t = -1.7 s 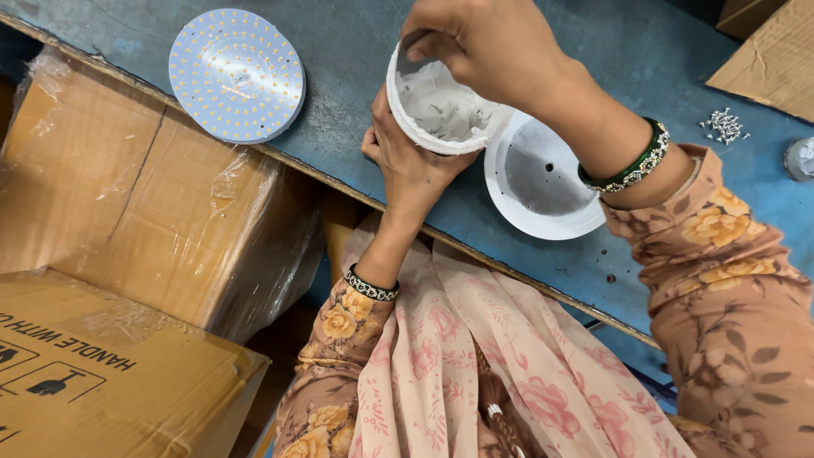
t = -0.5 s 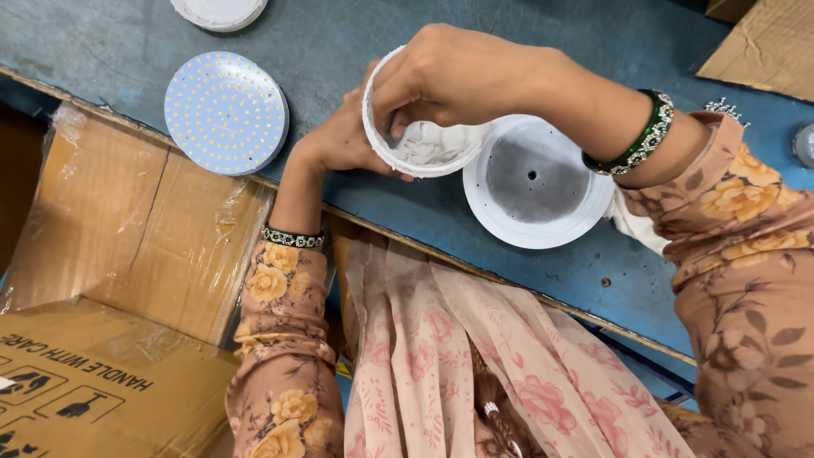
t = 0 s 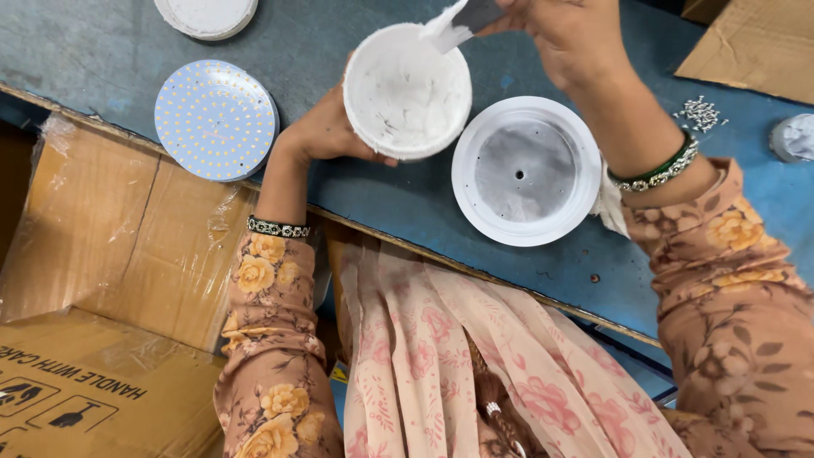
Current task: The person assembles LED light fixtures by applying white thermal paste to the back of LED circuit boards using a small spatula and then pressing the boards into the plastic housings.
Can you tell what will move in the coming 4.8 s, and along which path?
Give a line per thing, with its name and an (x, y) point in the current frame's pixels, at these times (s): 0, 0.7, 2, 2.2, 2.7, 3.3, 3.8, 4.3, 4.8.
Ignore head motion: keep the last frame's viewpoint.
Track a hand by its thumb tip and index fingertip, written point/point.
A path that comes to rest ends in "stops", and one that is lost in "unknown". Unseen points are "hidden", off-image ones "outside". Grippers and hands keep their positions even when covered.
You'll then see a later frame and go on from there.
white tub of thermal paste: (407, 93) (405, 109) stops
small flat metal spatula: (475, 139) (585, 147) (591, 191) (597, 188) (557, 177) (567, 210) (567, 187) (522, 178) (572, 142)
round white light housing: (525, 172) (521, 170) (535, 182) (533, 182) (535, 182) (535, 180) (533, 182) stops
left hand: (392, 167)/(387, 45) (448, 156)/(448, 150) (489, 164)/(488, 144) (489, 172)/(486, 144) (488, 168)/(487, 143) (485, 166)/(486, 142) (486, 166)/(484, 141) (486, 170)/(487, 146) (487, 168)/(489, 146)

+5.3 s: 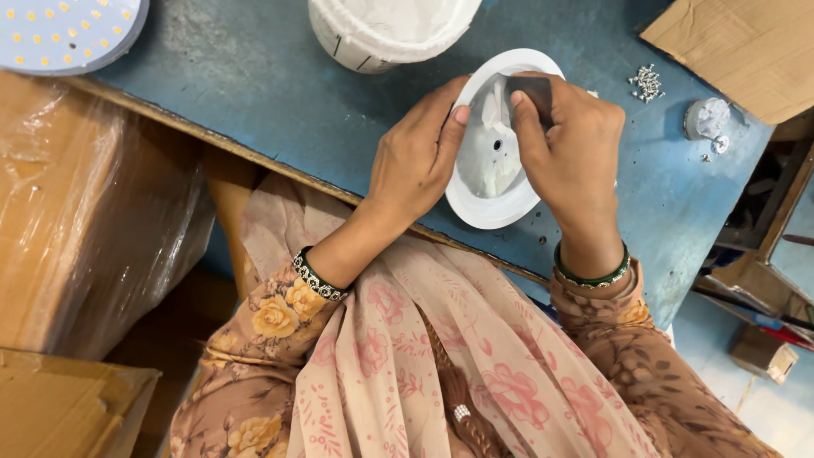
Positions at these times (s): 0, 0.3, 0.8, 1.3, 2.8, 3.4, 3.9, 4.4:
small flat metal spatula: (525, 94) (507, 107) (485, 130) (531, 102) (546, 97) (485, 112) (484, 129) (467, 154)
left hand: (464, 107)/(469, 75) (461, 105)/(467, 74) (457, 106)/(463, 77) (455, 107)/(463, 80) (454, 106)/(464, 79) (450, 110)/(457, 81) (442, 109)/(450, 82) (437, 109)/(446, 83)
right hand: (516, 96)/(522, 87) (501, 114)/(501, 99) (500, 152)/(485, 136) (537, 116)/(533, 98) (541, 104)/(543, 85) (493, 136)/(491, 113) (490, 159)/(480, 135) (473, 190)/(459, 165)

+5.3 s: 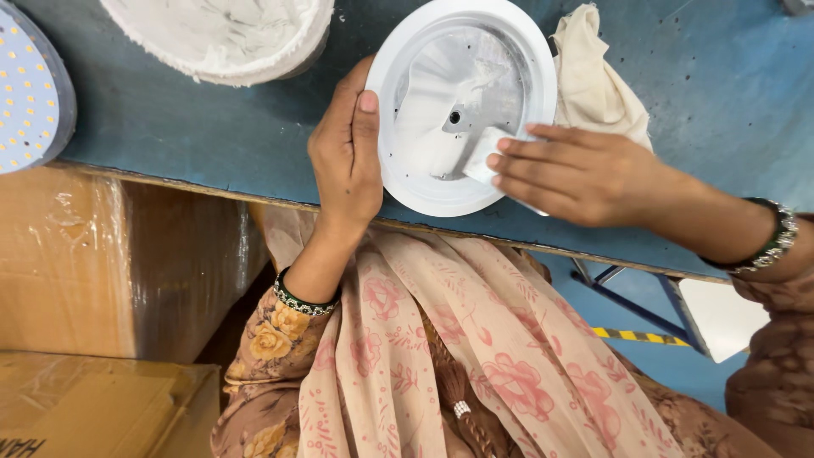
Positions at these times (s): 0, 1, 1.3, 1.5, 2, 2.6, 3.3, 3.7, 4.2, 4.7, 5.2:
white tub of thermal paste: (223, 23) (223, 23) (223, 23) (223, 23) (223, 23) (223, 23) (223, 23) outside outside outside outside
small flat metal spatula: (500, 162) (480, 137) (483, 74) (489, 92) (487, 90) (485, 158) outside outside outside outside outside
round white light housing: (460, 108) (451, 118) (451, 117) (448, 116) (449, 117) (444, 113) (463, 90) stops
left hand: (365, 95)/(377, 63) (375, 102)/(379, 72) (374, 103)/(376, 71) (369, 105)/(375, 75) (368, 104)/(374, 67) (368, 103)/(377, 72) (313, 95)/(164, 24) (342, 44)/outside (335, 46)/outside stops
right hand: (518, 179)/(491, 166) (506, 154)/(479, 138) (508, 99)/(490, 89) (514, 126)/(498, 118) (508, 116)/(489, 103) (503, 180)/(490, 166) outside outside outside outside outside

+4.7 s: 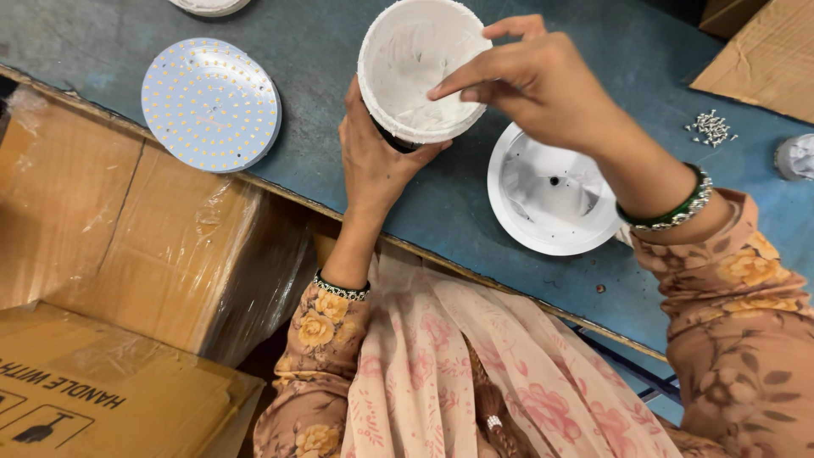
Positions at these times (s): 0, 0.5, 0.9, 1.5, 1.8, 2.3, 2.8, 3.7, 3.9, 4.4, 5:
white tub of thermal paste: (424, 74) (425, 73) (418, 83) (420, 116) stops
small flat metal spatula: (448, 98) (511, 49) (561, 93) (595, 170) (560, 152) (546, 156) (540, 154) (529, 218) (560, 224) (569, 156) (556, 153)
left hand: (451, 141)/(368, 68) (447, 143)/(364, 69) (430, 156)/(337, 89) (502, 159)/(485, 122) (501, 152)/(505, 133) (504, 156)/(512, 138) (510, 156)/(516, 136) (508, 156)/(515, 138) (503, 153)/(509, 135) (494, 178)/(471, 173) (505, 196)/(476, 201)
right hand: (463, 94)/(443, 91) (518, 53)/(503, 39) (605, 88)/(591, 75) (606, 173)/(599, 160) (568, 164)/(567, 152) (560, 175)/(553, 163) (560, 169)/(550, 161) (561, 237)/(534, 220) (588, 227)/(572, 216) (591, 168)/(586, 159) (566, 177)/(558, 161)

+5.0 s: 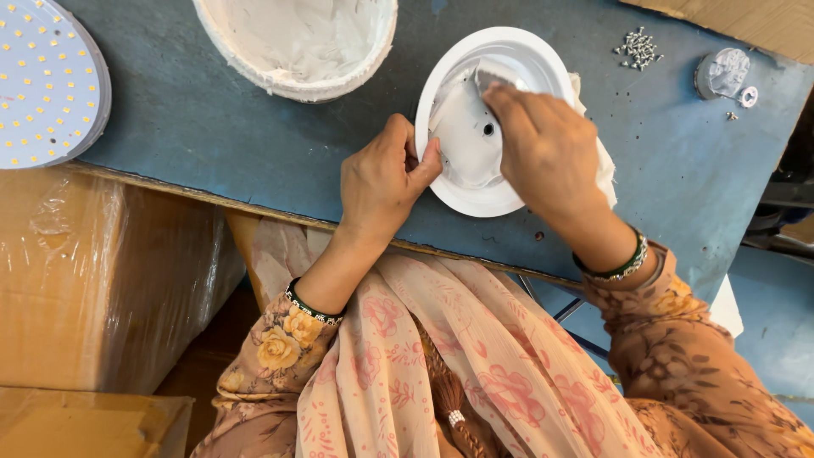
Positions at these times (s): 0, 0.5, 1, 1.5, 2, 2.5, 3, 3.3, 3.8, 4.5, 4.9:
small flat metal spatula: (492, 84) (503, 82) (475, 136) (519, 103) (516, 115) (505, 176) (530, 119) (475, 123) (446, 124) (514, 160) (463, 124)
round white light housing: (495, 122) (497, 123) (497, 122) (496, 124) (495, 126) (495, 127) (483, 126) stops
left hand: (440, 141)/(409, 152) (435, 143)/(406, 152) (436, 143)/(406, 151) (435, 140)/(404, 149) (430, 140)/(400, 149) (428, 139)/(399, 150) (423, 129)/(401, 148) (415, 136)/(398, 155) stops
right hand: (505, 112)/(495, 94) (534, 95)/(519, 81) (501, 142)/(484, 126) (537, 122)/(524, 117) (542, 133)/(526, 129) (523, 188)/(506, 178) (553, 136)/(546, 126) (502, 138)/(491, 125) (468, 149)/(450, 135) (544, 171)/(519, 166) (492, 142)/(469, 133)

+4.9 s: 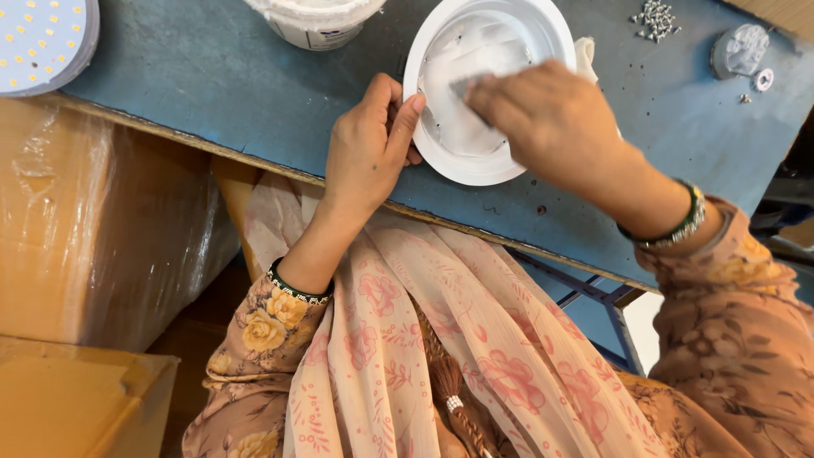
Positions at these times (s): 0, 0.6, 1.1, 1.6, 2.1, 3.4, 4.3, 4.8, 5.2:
small flat metal spatula: (471, 89) (587, 66) (562, 73) (546, 86) (483, 154) (550, 137) (441, 176) (522, 212) (509, 188)
round LED circuit board: (15, 25) (15, 25) outside outside (413, 108) (433, 136) (401, 136) (423, 85) (454, 138)
left hand: (422, 95)/(405, 115) (396, 124)/(399, 122) (145, 36)/outside outside (333, 151)/(387, 109) (286, 119)/(416, 29) (324, 136)/(363, 36) (373, 80)/outside (412, 124)/(451, 42)
right hand: (500, 110)/(477, 99) (584, 65)/(595, 55) (560, 70)/(567, 62) (569, 86)/(556, 67) (502, 175)/(507, 167) (581, 153)/(573, 130) (451, 215)/(453, 201) (545, 217)/(545, 217) (526, 188)/(525, 183)

